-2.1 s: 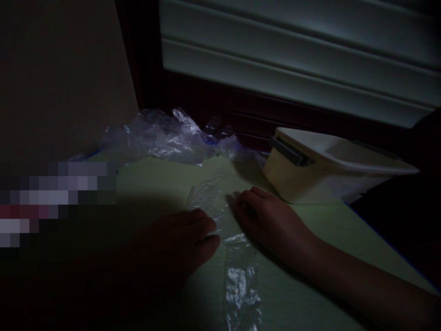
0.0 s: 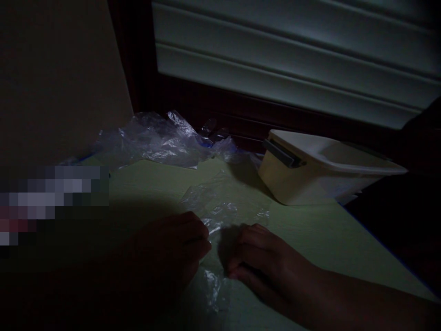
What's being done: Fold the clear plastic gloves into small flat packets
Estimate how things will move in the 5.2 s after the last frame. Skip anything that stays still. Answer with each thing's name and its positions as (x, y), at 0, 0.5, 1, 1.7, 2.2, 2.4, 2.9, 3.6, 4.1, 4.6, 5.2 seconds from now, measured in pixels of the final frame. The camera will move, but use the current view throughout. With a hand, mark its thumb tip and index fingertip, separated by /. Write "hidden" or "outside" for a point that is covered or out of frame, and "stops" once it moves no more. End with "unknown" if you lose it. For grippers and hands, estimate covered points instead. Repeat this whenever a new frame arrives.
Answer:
clear plastic glove: (220, 237) (222, 239) (223, 235) (222, 228) (222, 228) (222, 228) (221, 228) (222, 228) (223, 232) (222, 240) (223, 242)
left hand: (192, 245)/(204, 263) (199, 259)/(207, 271) unknown
right hand: (227, 272)/(228, 281) (234, 292)/(232, 290) (233, 266)/(227, 272) (237, 248)/(233, 235) (233, 254)/(218, 240) (233, 252)/(217, 234) (240, 253)/(221, 236) (237, 253)/(229, 257) (242, 239)/(231, 243) (252, 269)/(225, 257) (240, 276)/(239, 284)

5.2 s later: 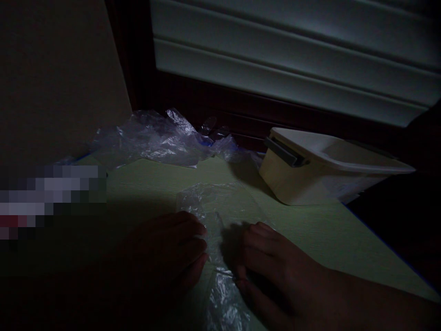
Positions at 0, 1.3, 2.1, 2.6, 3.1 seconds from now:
left hand: (207, 244)/(203, 259) (211, 256)/(196, 269) unknown
right hand: (241, 280)/(239, 289) (257, 289)/(236, 275) (244, 283)/(238, 287) (240, 266)/(250, 264) (234, 285)/(244, 275)

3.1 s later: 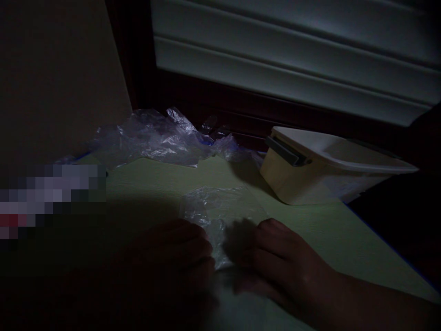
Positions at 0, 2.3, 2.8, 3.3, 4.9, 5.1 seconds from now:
clear plastic glove: (225, 237) (225, 232) (224, 226) (226, 225) (229, 252) (231, 255)
left hand: (222, 291)/(217, 274) (202, 237)/(212, 226) (196, 242)/(216, 259) (192, 234)/(194, 254) (211, 304)/(208, 265) (205, 271)/(210, 238)
right hand: (235, 285)/(245, 274) (258, 239)/(266, 246) (258, 290)/(237, 259) (254, 292)/(241, 268) (259, 243)/(251, 234) (263, 243)/(247, 236)

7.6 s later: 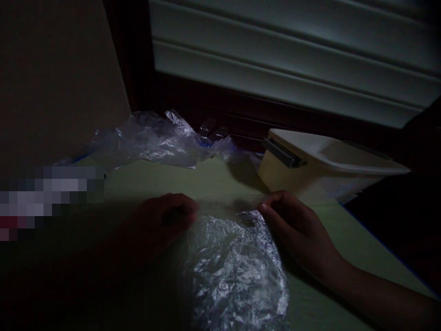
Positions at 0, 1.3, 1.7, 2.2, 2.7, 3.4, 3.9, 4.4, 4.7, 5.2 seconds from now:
clear plastic glove: (233, 267) (228, 273) (230, 273) (233, 274) (232, 275) (231, 275) (228, 273) (227, 273) (227, 274) (223, 279)
left hand: (197, 213)/(194, 214) (184, 215)/(192, 227) (188, 221)/(198, 232) (183, 221)/(196, 237) (189, 230)/(200, 238) (185, 230)/(204, 232) (186, 226)/(197, 230) (188, 229)/(198, 233) (187, 228)/(191, 236) (186, 234)/(191, 238)
right hand: (257, 208)/(261, 212) (258, 219)/(253, 225) (259, 218)/(251, 221) (260, 221)/(244, 223) (258, 223)/(247, 224) (266, 231)/(251, 227) (264, 236)/(251, 241) (261, 238)/(249, 242) (262, 239)/(250, 240) (245, 233)/(228, 230)

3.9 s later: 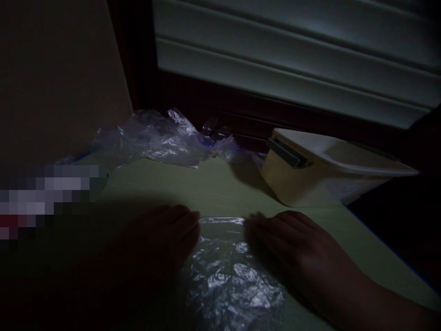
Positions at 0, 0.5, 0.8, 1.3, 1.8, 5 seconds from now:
clear plastic glove: (232, 274) (230, 274) (230, 275) (227, 279) (226, 279) (226, 260)
left hand: (189, 225)/(199, 229) (192, 228)/(200, 233) (190, 227)/(194, 235) (189, 234)/(193, 238) (188, 233)/(191, 241) (197, 221)/(201, 226)
right hand: (268, 237)/(254, 241) (265, 238)/(252, 242) (265, 239)/(253, 241) (248, 233)/(231, 230) (234, 232)/(221, 225) (251, 226)/(258, 228)

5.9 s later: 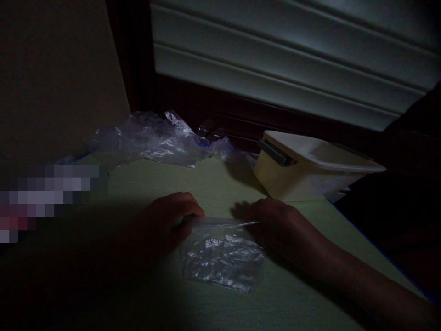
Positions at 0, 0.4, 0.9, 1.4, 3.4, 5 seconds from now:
clear plastic glove: (223, 254) (222, 255) (219, 254) (220, 255) (224, 253) (223, 243)
left hand: (196, 216)/(200, 225) (190, 223)/(200, 233) (186, 223)/(201, 233) (203, 237)/(201, 249) (198, 240)/(189, 252) (196, 226)/(202, 221)
right hand: (249, 221)/(242, 228) (261, 231)/(240, 229) (246, 248)/(237, 253) (245, 249)/(239, 256) unknown

